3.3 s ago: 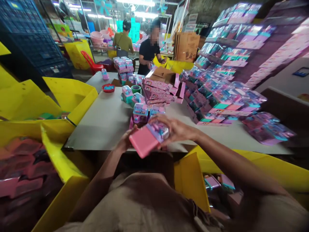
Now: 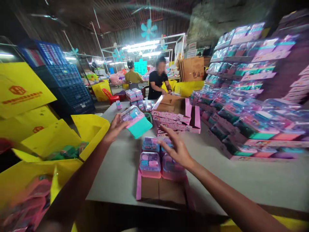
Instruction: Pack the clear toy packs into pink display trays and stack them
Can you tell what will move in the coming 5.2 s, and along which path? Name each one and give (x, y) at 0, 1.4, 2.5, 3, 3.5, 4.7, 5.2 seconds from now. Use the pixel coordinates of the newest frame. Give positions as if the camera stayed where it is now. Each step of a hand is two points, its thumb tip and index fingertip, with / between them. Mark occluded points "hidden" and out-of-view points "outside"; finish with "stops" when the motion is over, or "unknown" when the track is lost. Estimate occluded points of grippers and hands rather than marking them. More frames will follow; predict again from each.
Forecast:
clear toy pack with teal base: (136, 122) (181, 184) (186, 188) (184, 172) (154, 115) hidden (143, 82)
left hand: (131, 122)/(127, 116) (173, 205)/(168, 167) (184, 216)/(180, 208) (167, 188)/(162, 184) (146, 116)/(151, 112) unknown
right hand: (158, 142)/(158, 125) (205, 202)/(192, 167) (200, 198)/(192, 170) (202, 190)/(197, 156) (158, 124)/(160, 103) (159, 81)/(158, 77) (156, 81)/(153, 79)

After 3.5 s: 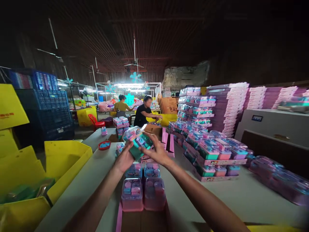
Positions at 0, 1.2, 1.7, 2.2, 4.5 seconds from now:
clear toy pack with teal base: (138, 140) hidden (130, 116) (134, 121) (130, 125)
right hand: (140, 146)/(143, 131) (142, 116)/(142, 112) (140, 115)/(139, 114) (146, 116)/(142, 116) (142, 119)/(140, 118)

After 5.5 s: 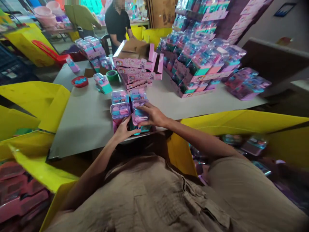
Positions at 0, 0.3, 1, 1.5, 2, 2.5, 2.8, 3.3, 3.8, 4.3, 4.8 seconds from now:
clear toy pack with teal base: (103, 83) (103, 83) (103, 83) (103, 83) (100, 82) (94, 84) (67, 95) (121, 122) (123, 124) stops
left hand: (141, 131)/(136, 115) (141, 131)/(136, 123) (142, 130)/(138, 131) (141, 134)/(137, 133) (102, 84)/(93, 77) (99, 87)/(96, 81) (70, 94)/(63, 85) (124, 124)/(120, 109) (120, 130)/(113, 114) (120, 138)/(112, 127) (128, 128)/(128, 113)
right hand: (138, 128)/(135, 109) (154, 112)/(152, 115) (157, 124)/(152, 125) (149, 125)/(143, 110) (160, 110)/(156, 103) unknown

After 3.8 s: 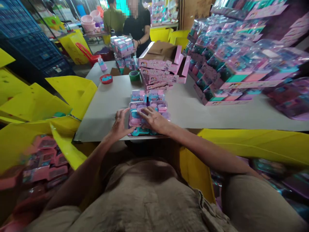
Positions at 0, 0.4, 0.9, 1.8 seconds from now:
left hand: (135, 127)/(131, 110) (133, 134)/(128, 122) (142, 126)/(145, 112) (130, 100)/(131, 94)
right hand: (141, 124)/(135, 113) (137, 124)/(130, 115) (153, 127)/(150, 113) (165, 98)/(166, 93)

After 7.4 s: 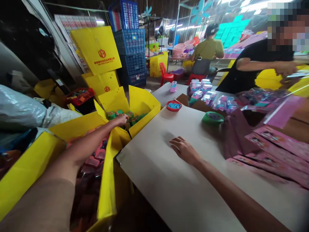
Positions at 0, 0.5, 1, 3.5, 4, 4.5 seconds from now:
clear toy pack with teal base: hidden hidden hidden hidden (142, 120) (151, 124)
left hand: (128, 121)/(129, 121) (124, 126)/(123, 125) (130, 123)/(132, 124) unknown
right hand: (171, 144)/(167, 144) (155, 125)/(155, 120) (153, 126)/(155, 117) (172, 135)/(178, 132) (170, 144)/(173, 143) (171, 128)/(171, 123)

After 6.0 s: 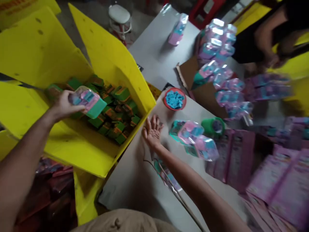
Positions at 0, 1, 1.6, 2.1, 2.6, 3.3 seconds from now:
clear toy pack with teal base: (88, 102) (176, 146) stops
clear toy pack with teal base: hidden hidden hidden (93, 109) (162, 137) (178, 134)
left hand: (93, 108)/(77, 98) (97, 106)/(92, 102) unknown
right hand: (147, 128)/(148, 119) (149, 137)/(159, 123) (151, 139)/(158, 125) (149, 138)/(159, 122) (164, 150)/(171, 135) (154, 135)/(156, 128)

